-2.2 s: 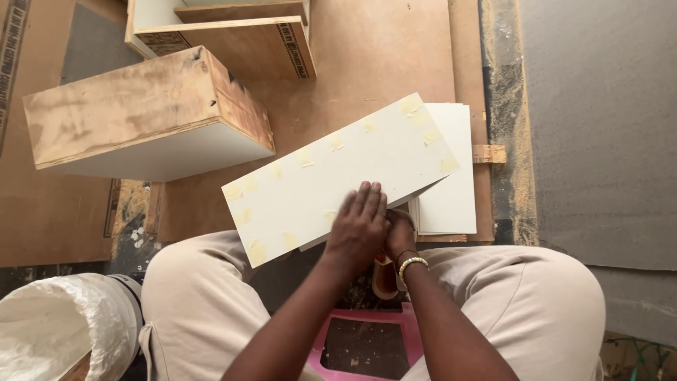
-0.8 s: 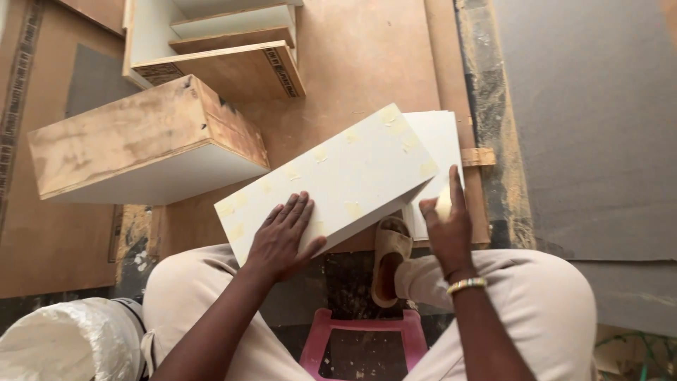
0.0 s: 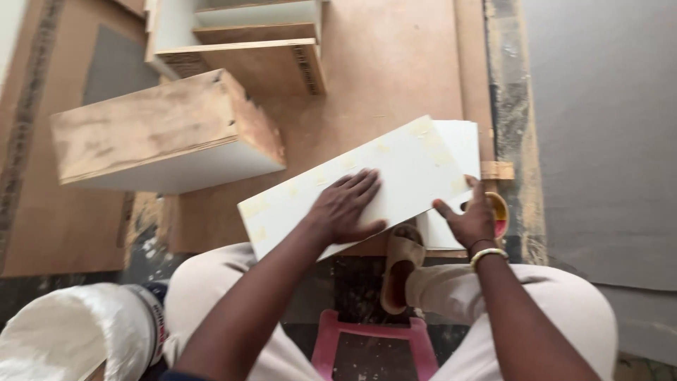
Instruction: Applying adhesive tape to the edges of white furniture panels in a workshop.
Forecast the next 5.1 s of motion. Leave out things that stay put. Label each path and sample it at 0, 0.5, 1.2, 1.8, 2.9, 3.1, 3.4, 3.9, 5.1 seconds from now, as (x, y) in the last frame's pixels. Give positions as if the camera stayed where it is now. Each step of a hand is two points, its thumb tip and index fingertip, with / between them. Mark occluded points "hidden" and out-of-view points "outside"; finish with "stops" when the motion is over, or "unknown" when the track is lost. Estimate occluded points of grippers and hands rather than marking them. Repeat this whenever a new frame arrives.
roll of masking tape: (492, 215) (485, 216) (486, 215) (479, 212) (407, 242) (405, 241) hidden hidden (424, 234)
left hand: (383, 223)/(371, 177) (295, 266)/(285, 218) (341, 226)/(328, 176) (368, 236)/(348, 181) (399, 195)/(387, 197) (398, 190)/(376, 167) (412, 210)/(400, 182) (404, 197)/(405, 171) (418, 180)/(398, 170)
right hand: (429, 204)/(465, 176) (433, 204)/(468, 177) (432, 206)/(468, 179) (426, 205)/(463, 178) (405, 221)/(405, 217) (402, 219)/(398, 222) (403, 219)/(396, 220) (403, 237)/(406, 233) (419, 206)/(419, 210)

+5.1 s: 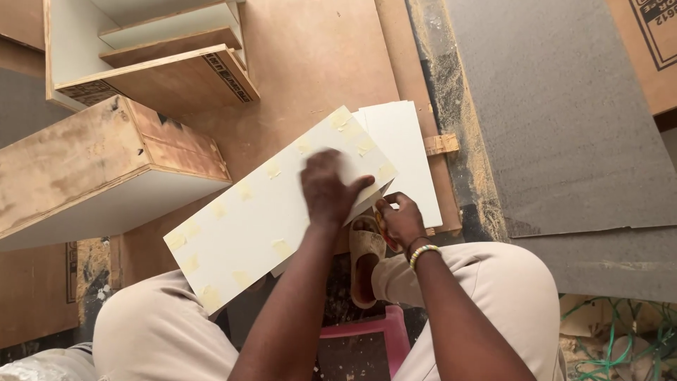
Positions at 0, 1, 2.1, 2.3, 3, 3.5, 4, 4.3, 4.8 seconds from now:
roll of masking tape: (388, 229) (386, 223) (408, 221) (409, 220) (405, 215) (418, 215) (432, 216) (500, 215) (487, 221)
left hand: (370, 176)/(348, 169) (368, 188)/(363, 153) (389, 162)/(377, 166) (390, 161)/(377, 164) (404, 179)/(386, 151) (399, 182)/(388, 161) (392, 206)/(377, 159) (296, 244)/(262, 205) (360, 235)/(326, 183)
right hand: (378, 202)/(381, 204) (382, 225)/(393, 205) (402, 192)/(403, 196) (401, 191)/(401, 196) (394, 186)/(394, 190) (394, 196)/(396, 200) (421, 214)/(432, 199) (511, 212)/(525, 175) (513, 217)/(524, 183)

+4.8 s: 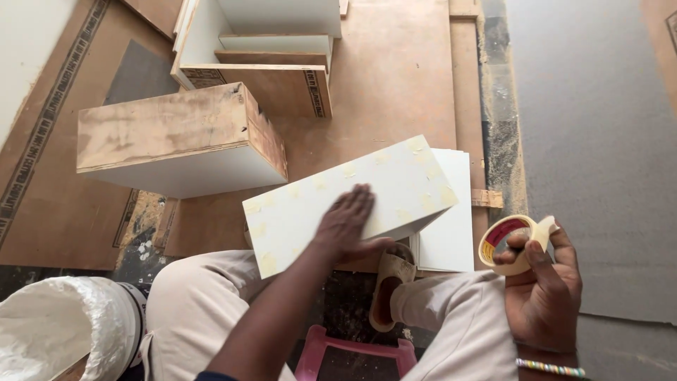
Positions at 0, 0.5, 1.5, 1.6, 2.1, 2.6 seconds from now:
roll of masking tape: (510, 244) (470, 222) (460, 233) (459, 232) (456, 238) (431, 220)
left hand: (388, 240)/(366, 189) (415, 225)/(394, 176) (322, 268)/(305, 215) (340, 259)/(324, 206) (401, 232)/(393, 179) (404, 218)/(394, 169)
right hand: (535, 242)/(546, 220) (486, 220)/(498, 198) (455, 231)/(478, 202) (453, 231)/(474, 204) (447, 238)/(470, 215) (417, 223)/(442, 196)

